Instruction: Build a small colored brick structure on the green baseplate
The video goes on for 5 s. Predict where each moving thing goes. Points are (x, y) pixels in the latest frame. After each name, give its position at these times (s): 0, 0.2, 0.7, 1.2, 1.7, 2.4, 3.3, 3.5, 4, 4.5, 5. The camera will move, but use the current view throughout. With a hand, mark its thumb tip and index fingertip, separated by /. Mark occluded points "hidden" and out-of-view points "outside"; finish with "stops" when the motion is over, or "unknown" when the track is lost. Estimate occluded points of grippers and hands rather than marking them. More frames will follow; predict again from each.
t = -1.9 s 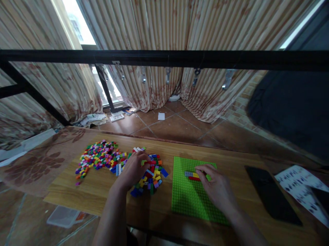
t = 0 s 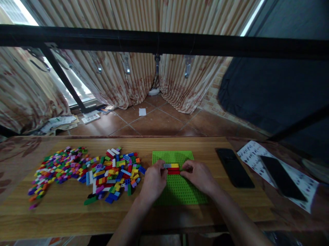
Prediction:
left hand: (164, 171)/(167, 165) (164, 172)/(166, 164) (163, 175)/(167, 164) (166, 174)/(168, 165) (166, 171)/(168, 165) (166, 172)/(165, 164) (160, 170)/(162, 161) (155, 163)/(156, 157) (144, 159)/(144, 153) (118, 154)/(117, 149) (112, 155)/(111, 150)
right hand: (182, 172)/(182, 171) (180, 172)/(181, 172) (178, 176)/(176, 177) (178, 172)/(177, 176) (178, 169)/(179, 173) (178, 169)/(180, 170) (186, 157)/(184, 160) (175, 168)/(173, 160) (175, 171)/(169, 163) (174, 171)/(168, 163) (162, 171)/(158, 165)

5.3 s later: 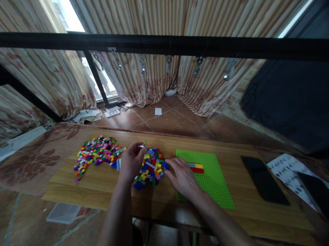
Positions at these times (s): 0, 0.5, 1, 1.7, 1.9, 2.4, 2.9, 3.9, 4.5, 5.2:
dark blue brick: (166, 165) (167, 163) (173, 160) (168, 169) (167, 170) (165, 173) (166, 172) (191, 168) (190, 170) (190, 170)
left hand: (147, 148)/(146, 145) (162, 157)/(162, 152) (175, 169)/(176, 169) (156, 165)/(161, 159) (152, 166)/(159, 159) (146, 169)/(157, 162) (137, 158)/(143, 154) (175, 169)/(182, 170) (185, 171)/(187, 165) (188, 168)/(187, 161)
right hand: (167, 170)/(164, 163) (168, 166)/(166, 159) (174, 164)/(172, 156) (169, 173)/(166, 166) (167, 174)/(165, 167) (168, 179)/(163, 172) (167, 188)/(162, 188) (192, 172)/(189, 165) (194, 175)/(191, 165) (200, 174)/(196, 164)

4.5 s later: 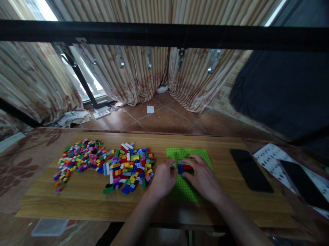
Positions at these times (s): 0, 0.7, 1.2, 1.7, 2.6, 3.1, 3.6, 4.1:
left hand: (175, 170)/(177, 163) (179, 166)/(178, 159) (179, 167)/(176, 159) (177, 167)/(175, 160) (173, 162)/(175, 159) (155, 149)/(154, 148) (132, 145)/(131, 143) (126, 145)/(125, 143)
right hand: (185, 173)/(182, 163) (191, 171)/(187, 161) (186, 166)/(187, 160) (184, 167)/(186, 159) (189, 159)/(187, 155) (183, 173)/(177, 161) (183, 172)/(177, 160) (152, 192)/(149, 182)

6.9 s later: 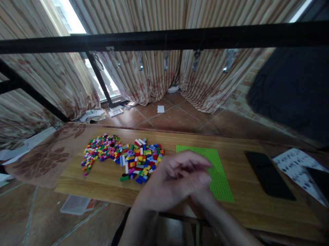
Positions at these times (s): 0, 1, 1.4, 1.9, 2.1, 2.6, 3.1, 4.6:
small lilac brick: hidden (162, 156) (165, 159) (183, 168) (188, 172) stops
dark green brick: hidden (165, 175) (162, 172) (160, 171) stops
left hand: (199, 177)/(200, 171) (164, 156)/(162, 157) (166, 162)/(170, 158) (181, 171)/(186, 167) (185, 175)/(190, 175) (185, 177)/(189, 174) (185, 175)/(188, 170) (186, 173)/(185, 168)
right hand: (176, 165)/(174, 164) (171, 181)/(166, 174) (166, 176)/(163, 172) (200, 157)/(195, 157) (206, 156)/(201, 156) (203, 162)/(200, 164) (192, 177)/(191, 178) (191, 172)/(190, 174)

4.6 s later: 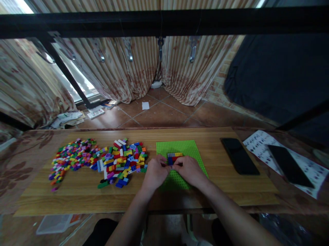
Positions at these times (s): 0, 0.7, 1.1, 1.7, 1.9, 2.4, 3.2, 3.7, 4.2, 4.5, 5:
left hand: (169, 168)/(167, 164) (169, 168)/(168, 164) (162, 160)/(165, 155) (166, 163)/(169, 154) (166, 161)/(169, 154) (168, 161)/(166, 153) (165, 157)/(167, 153) (163, 155)/(165, 151) (164, 157)/(166, 153) (160, 155)/(163, 151) (130, 142)/(130, 139)
right hand: (173, 166)/(172, 168) (173, 166)/(175, 170) (202, 147)/(200, 147) (195, 151)/(193, 148) (187, 153)/(183, 151) (183, 157)/(179, 154) (185, 152)/(180, 150) (179, 160)/(172, 155) (176, 161)/(170, 157) stops

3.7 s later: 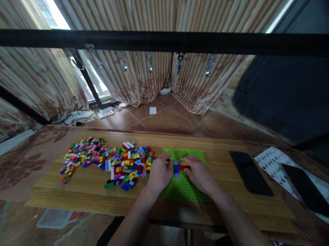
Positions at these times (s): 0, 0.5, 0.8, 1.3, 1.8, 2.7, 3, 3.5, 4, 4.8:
dark green brick: (148, 175) (148, 175) (148, 175) (148, 175) (148, 175) (149, 177) (148, 178) (148, 184) (163, 174) (182, 173)
left hand: (170, 162)/(173, 158) (172, 164)/(174, 160) (167, 161)/(170, 158) (141, 145)/(140, 142) (135, 147)/(135, 145) (138, 148)/(137, 147) (139, 148)/(137, 147) (139, 148)/(138, 147) (147, 152)/(147, 149) (166, 165)/(169, 163)
right hand: (186, 169)/(179, 162) (183, 170)/(177, 164) (183, 170)/(177, 165) (182, 169)/(175, 165) (180, 169)/(170, 164) (149, 187)/(145, 182) (149, 189)/(143, 185) (149, 190)/(143, 192) (167, 178)/(158, 170) (183, 173)/(178, 170)

